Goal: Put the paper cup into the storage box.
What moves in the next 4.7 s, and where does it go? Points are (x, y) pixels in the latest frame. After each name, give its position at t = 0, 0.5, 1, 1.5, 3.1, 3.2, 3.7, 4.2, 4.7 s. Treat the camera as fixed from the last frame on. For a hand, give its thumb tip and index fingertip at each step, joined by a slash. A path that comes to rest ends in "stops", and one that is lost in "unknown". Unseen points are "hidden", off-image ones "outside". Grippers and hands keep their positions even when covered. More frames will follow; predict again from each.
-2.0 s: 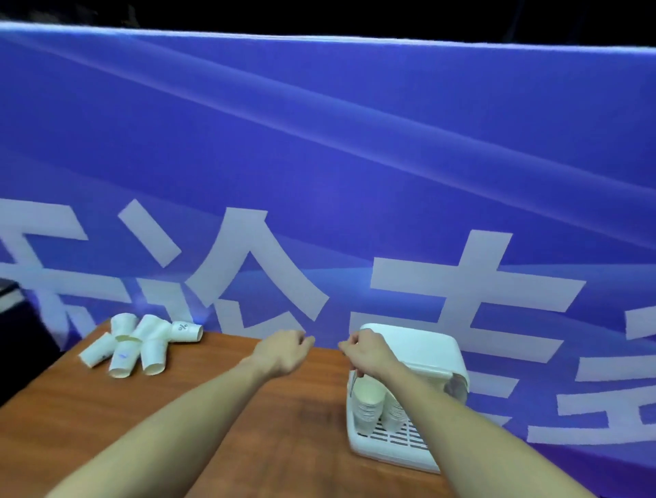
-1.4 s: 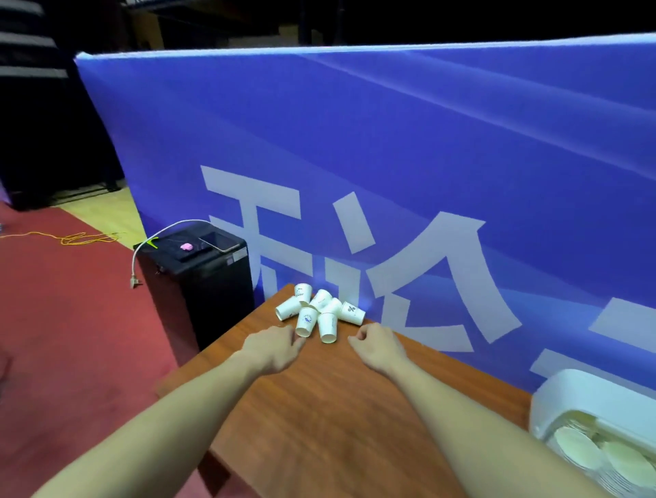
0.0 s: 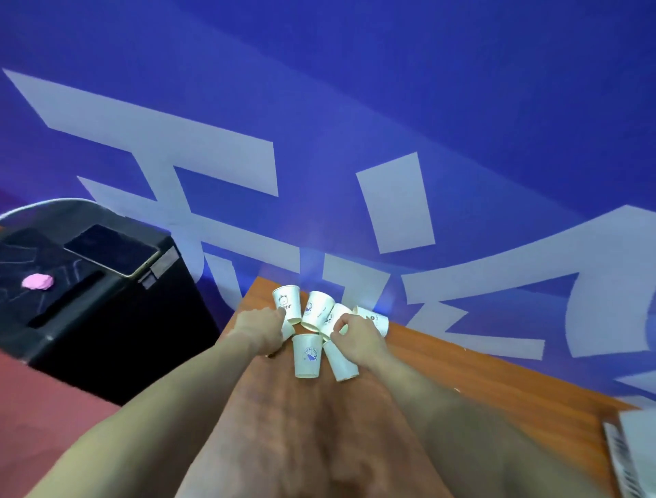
white paper cup: (286, 331) (286, 331) (273, 343) (278, 349) outside outside outside outside outside
white paper cup with blue logo: (308, 355) (308, 355) (305, 358) (312, 354) outside outside outside outside outside
left hand: (282, 326)/(279, 315) (288, 322)/(289, 313) (283, 326)/(283, 313) (273, 340)/(273, 330) outside outside outside outside outside
right hand: (334, 333)/(334, 332) (318, 339)/(317, 330) (309, 345)/(315, 337) (315, 351)/(325, 349) outside outside outside outside outside

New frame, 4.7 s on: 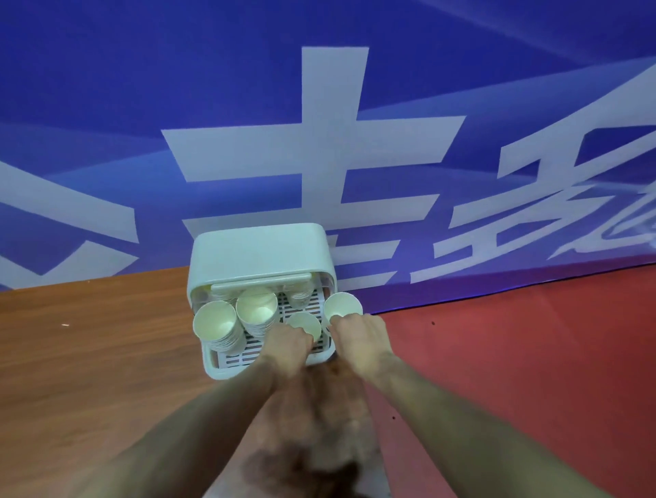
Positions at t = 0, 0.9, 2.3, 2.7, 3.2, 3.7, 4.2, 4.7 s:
white paper cup: (305, 329) (292, 345) hidden hidden hidden hidden hidden hidden
white paper cup with blue logo: (341, 311) (297, 323) hidden hidden hidden hidden hidden hidden
left hand: (295, 344)/(295, 349) (267, 356)/(260, 356) outside unknown
right hand: (337, 327)/(338, 324) (312, 339)/(307, 332) outside unknown

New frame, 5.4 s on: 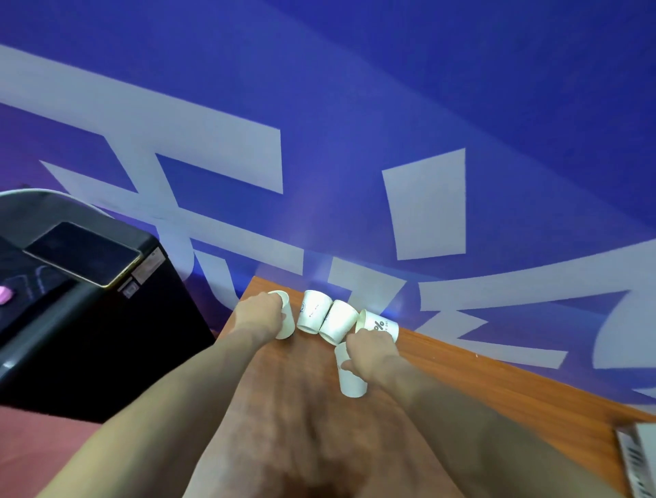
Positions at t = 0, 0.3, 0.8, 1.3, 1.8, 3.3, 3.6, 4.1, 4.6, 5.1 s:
white paper cup: (350, 372) (368, 377) (461, 411) outside outside outside outside outside outside outside
white paper cup with logo: (283, 314) (300, 321) (400, 371) outside outside outside outside outside outside outside
left hand: (281, 307)/(274, 306) (296, 316)/(291, 315) (397, 372)/(388, 368) outside outside outside outside outside outside outside
right hand: (342, 358)/(354, 347) (367, 367)/(374, 355) (490, 430)/(493, 423) outside outside outside outside outside outside outside

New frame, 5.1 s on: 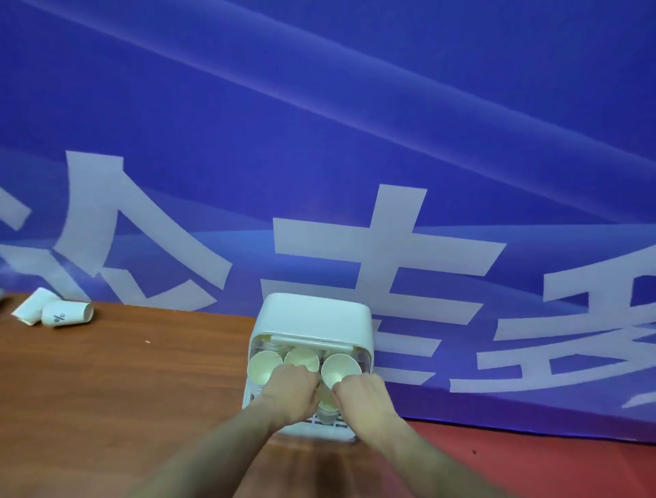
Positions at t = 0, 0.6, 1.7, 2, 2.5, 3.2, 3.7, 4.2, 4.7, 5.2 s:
white paper cup: (339, 374) (331, 390) hidden hidden hidden hidden hidden hidden hidden hidden
left hand: (315, 387)/(311, 387) (304, 403)/(299, 402) outside outside outside outside outside outside outside outside
right hand: (357, 396)/(348, 395) (344, 412)/(341, 412) (24, 371)/(63, 359) outside outside outside outside outside outside/(24, 284) (5, 292)/(22, 292)

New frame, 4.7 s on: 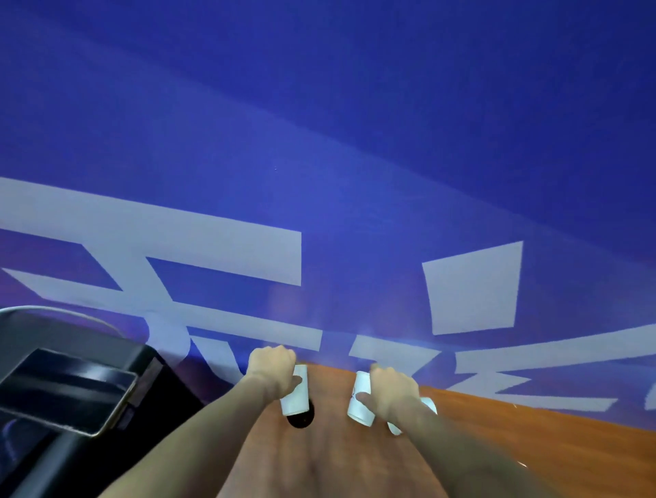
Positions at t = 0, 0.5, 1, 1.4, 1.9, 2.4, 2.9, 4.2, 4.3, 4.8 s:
white paper cup with blue logo: (295, 391) (302, 378) (344, 401) outside outside outside outside outside outside outside
white paper cup with blue logo: (362, 399) (363, 405) (409, 418) outside outside outside outside outside outside outside
left hand: (300, 373)/(284, 363) (298, 374)/(293, 365) (340, 413)/(334, 417) outside outside outside outside outside outside outside
right hand: (358, 390)/(374, 377) (368, 396)/(374, 389) (427, 440)/(434, 441) outside unknown

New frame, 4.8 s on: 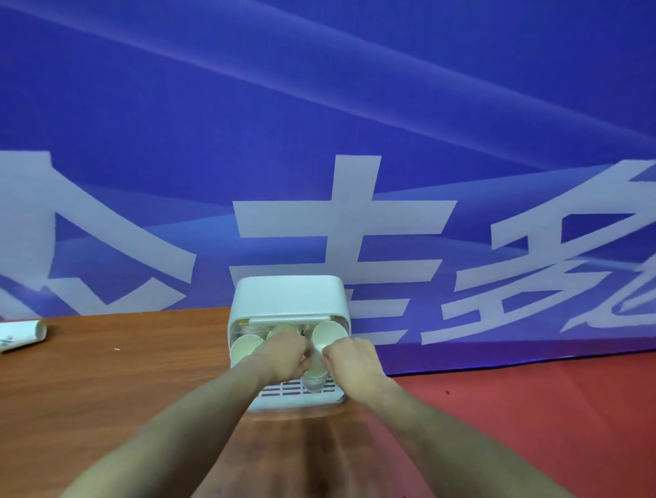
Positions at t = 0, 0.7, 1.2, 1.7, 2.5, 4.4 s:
white paper cup with blue logo: (328, 339) (313, 360) hidden hidden hidden hidden
left hand: (306, 357)/(301, 363) (273, 377)/(270, 377) (260, 386)/(255, 386) (137, 369)/(124, 375) outside outside
right hand: (336, 355)/(337, 366) (332, 373)/(323, 374) (286, 359)/(305, 362) (159, 348)/(182, 344) outside outside

